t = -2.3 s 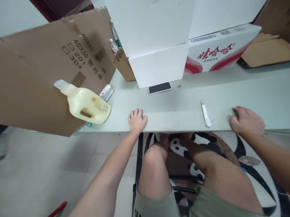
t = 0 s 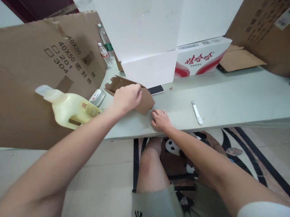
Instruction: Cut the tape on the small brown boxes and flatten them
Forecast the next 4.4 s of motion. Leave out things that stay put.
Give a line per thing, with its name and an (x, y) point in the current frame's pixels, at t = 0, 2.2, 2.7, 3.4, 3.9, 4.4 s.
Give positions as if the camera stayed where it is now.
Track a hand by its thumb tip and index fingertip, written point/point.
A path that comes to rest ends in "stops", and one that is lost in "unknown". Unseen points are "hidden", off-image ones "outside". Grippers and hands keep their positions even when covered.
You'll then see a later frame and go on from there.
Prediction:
small brown cardboard box: (134, 96) (170, 97) (170, 97) (170, 97) (166, 96) (166, 100)

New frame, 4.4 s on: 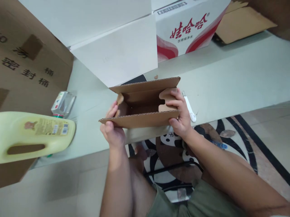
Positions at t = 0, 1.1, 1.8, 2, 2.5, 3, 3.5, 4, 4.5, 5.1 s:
small brown cardboard box: (143, 105) (152, 112) (155, 117) (152, 114) (141, 106) (158, 96) (156, 101) (155, 100) (160, 100) (160, 100)
white utility knife: (189, 108) (189, 108) (189, 108) (189, 108) (189, 108) (189, 108) (189, 108) (187, 103) (224, 125) (177, 144)
left hand: (107, 121)/(117, 108) (126, 128)/(120, 114) (128, 128)/(130, 117) (125, 124)/(130, 114) (106, 117)/(110, 110) (138, 120)/(146, 133) (152, 136)/(147, 122) (154, 131)/(145, 121) (160, 132)/(156, 121) (163, 133)/(160, 122)
right hand: (168, 119)/(165, 106) (180, 115)/(182, 94) (183, 119)/(180, 107) (183, 116)/(178, 97) (172, 123)/(165, 112) (184, 127)/(178, 106) (172, 130)/(165, 117) (188, 110)/(185, 99) (204, 125)/(200, 117) (171, 136)/(167, 135)

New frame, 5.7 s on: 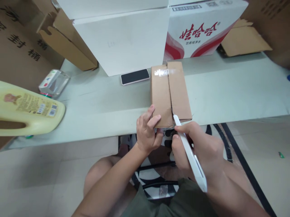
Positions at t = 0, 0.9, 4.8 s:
small brown cardboard box: (170, 95) (168, 94) (160, 92)
white utility knife: (189, 152) (191, 156) (243, 124)
left hand: (160, 128)/(161, 117) (158, 125)/(158, 115) (152, 122)/(149, 111)
right hand: (179, 134)/(177, 138) (177, 139)/(176, 141) (216, 113)/(222, 105)

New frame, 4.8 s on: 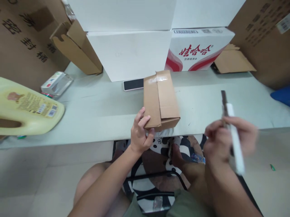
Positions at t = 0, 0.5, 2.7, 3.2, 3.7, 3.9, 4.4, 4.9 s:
small brown cardboard box: (160, 101) (151, 100) (172, 118) (166, 108) (165, 105) (164, 105) (137, 83) (143, 88)
white utility knife: (233, 134) (182, 113) hidden hidden hidden hidden (181, 111) (180, 113)
left hand: (151, 128)/(150, 117) (133, 121)/(129, 114) (139, 120)/(138, 106) (132, 118)/(134, 102) (139, 117)/(137, 102) (136, 118)/(138, 103) (129, 117)/(115, 92) (144, 120)/(137, 104)
right hand: (210, 123)/(215, 116) (185, 121)/(186, 107) unknown

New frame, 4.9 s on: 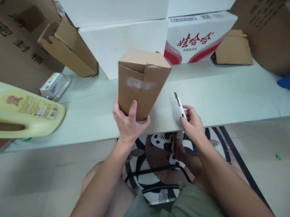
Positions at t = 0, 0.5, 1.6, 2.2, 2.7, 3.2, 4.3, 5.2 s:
small brown cardboard box: (141, 83) (154, 84) (156, 86) (155, 90) (134, 84) (148, 89) (157, 95) (157, 91)
white utility knife: (180, 107) (171, 120) (170, 133) (162, 137) (182, 118) (175, 116) hidden (177, 121)
left hand: (144, 116)/(136, 100) (150, 118)/(148, 106) (151, 120)/(149, 111) (150, 118)/(148, 111) (147, 117)/(123, 102) (133, 113)/(124, 99) (132, 111)/(132, 101) (134, 114)/(130, 100)
right hand: (181, 118)/(182, 108) (172, 142)/(166, 125) (167, 135)/(169, 143) (160, 139)/(161, 145) (169, 137)/(170, 137) (175, 119)/(174, 113) (170, 121)/(171, 112) (170, 121)/(169, 114)

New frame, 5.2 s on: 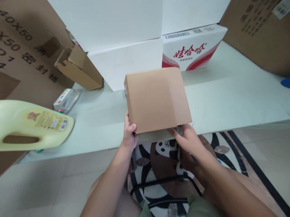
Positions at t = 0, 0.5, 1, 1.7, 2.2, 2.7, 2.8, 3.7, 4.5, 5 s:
small brown cardboard box: (157, 101) (156, 101) (157, 101) (157, 102) (161, 104) (162, 105) stops
left hand: (136, 124)/(132, 110) (137, 124)/(132, 110) (136, 123)/(133, 110) (135, 122)/(133, 109) (137, 119)/(138, 111) (137, 118)/(140, 112) stops
right hand: (172, 128)/(170, 121) (172, 127)/(171, 121) (173, 127)/(173, 123) (173, 128)/(174, 124) (176, 128)/(177, 120) (176, 128)/(176, 119) (176, 128)/(176, 120) (176, 128)/(175, 121) stops

